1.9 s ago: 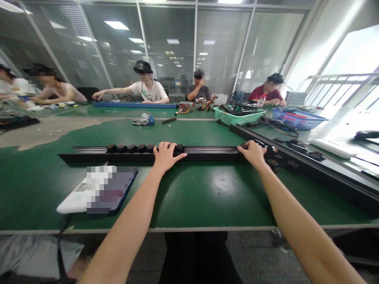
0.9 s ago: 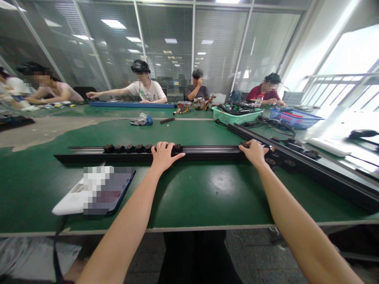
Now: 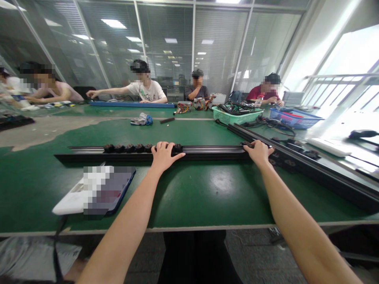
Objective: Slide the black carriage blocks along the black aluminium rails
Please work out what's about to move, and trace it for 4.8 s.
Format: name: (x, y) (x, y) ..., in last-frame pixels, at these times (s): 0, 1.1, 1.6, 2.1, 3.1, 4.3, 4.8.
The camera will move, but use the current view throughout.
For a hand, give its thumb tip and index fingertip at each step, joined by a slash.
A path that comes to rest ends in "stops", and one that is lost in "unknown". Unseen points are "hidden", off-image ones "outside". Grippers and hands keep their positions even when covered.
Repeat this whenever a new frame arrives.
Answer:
black carriage block: (252, 146) (258, 146) (261, 147) (263, 147) hidden (272, 156) (272, 156)
right hand: (245, 146)/(250, 148) (251, 144)/(255, 147) (253, 142)/(258, 148) (256, 147)/(261, 149) unknown

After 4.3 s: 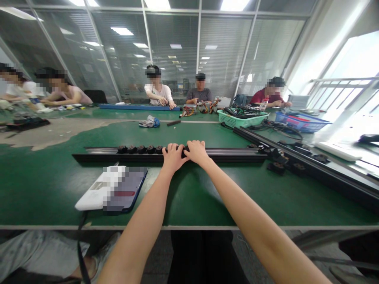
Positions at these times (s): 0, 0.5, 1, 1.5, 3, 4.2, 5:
black carriage block: (187, 149) (190, 149) (195, 149) (196, 149) (198, 148) stops
right hand: (185, 150)/(187, 148) (188, 150)/(190, 148) (192, 150)/(193, 148) (194, 150)/(195, 148) (196, 150)/(197, 149) stops

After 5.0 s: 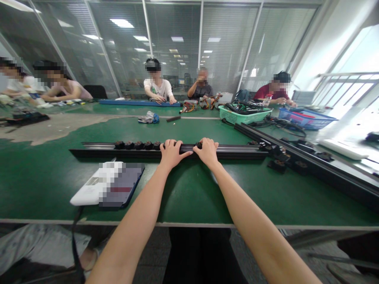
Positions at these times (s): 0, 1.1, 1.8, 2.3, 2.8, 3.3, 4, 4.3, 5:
black carriage block: (199, 145) (200, 145) (201, 145) (202, 145) (203, 145) (203, 145) (205, 145) stops
right hand: (197, 146)/(198, 145) (197, 145)/(199, 144) (198, 145)/(201, 145) (199, 145)/(201, 144) (200, 145)/(202, 144) (201, 145)/(203, 144) (202, 145)/(205, 144) stops

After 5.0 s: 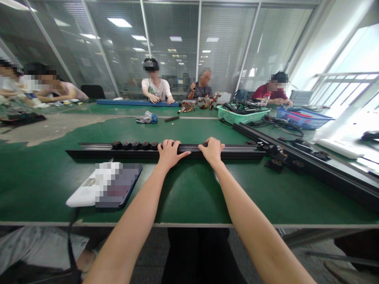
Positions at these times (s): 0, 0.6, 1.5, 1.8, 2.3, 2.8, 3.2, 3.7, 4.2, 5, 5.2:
black carriage block: (205, 144) (206, 144) (208, 145) (209, 145) (210, 145) (210, 146) (211, 146) stops
right hand: (201, 145)/(205, 144) (203, 145)/(206, 144) (204, 145)/(208, 144) (205, 145)/(209, 143) (206, 147)/(209, 144) (206, 147)/(208, 145) (207, 145)/(209, 145) (208, 144)/(210, 145) stops

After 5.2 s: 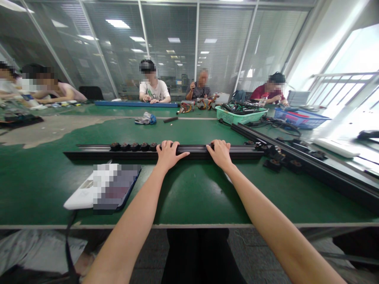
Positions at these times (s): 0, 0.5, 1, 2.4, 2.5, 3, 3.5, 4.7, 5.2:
right hand: (208, 145)/(210, 146) (210, 145)/(212, 145) (210, 144)/(212, 146) (212, 146)/(214, 147) (212, 146)/(214, 147) (213, 146)/(215, 147) stops

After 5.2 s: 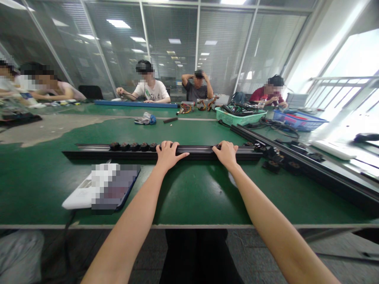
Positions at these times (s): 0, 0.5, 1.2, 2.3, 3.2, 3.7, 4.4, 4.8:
black carriage block: (219, 146) (220, 146) (221, 146) (223, 146) (224, 147) (225, 146) stops
right hand: (215, 147)/(217, 148) (216, 147)/(219, 148) (218, 147)/(220, 148) (220, 147)/(223, 148) (220, 147)/(224, 147) (222, 146)/(224, 149) stops

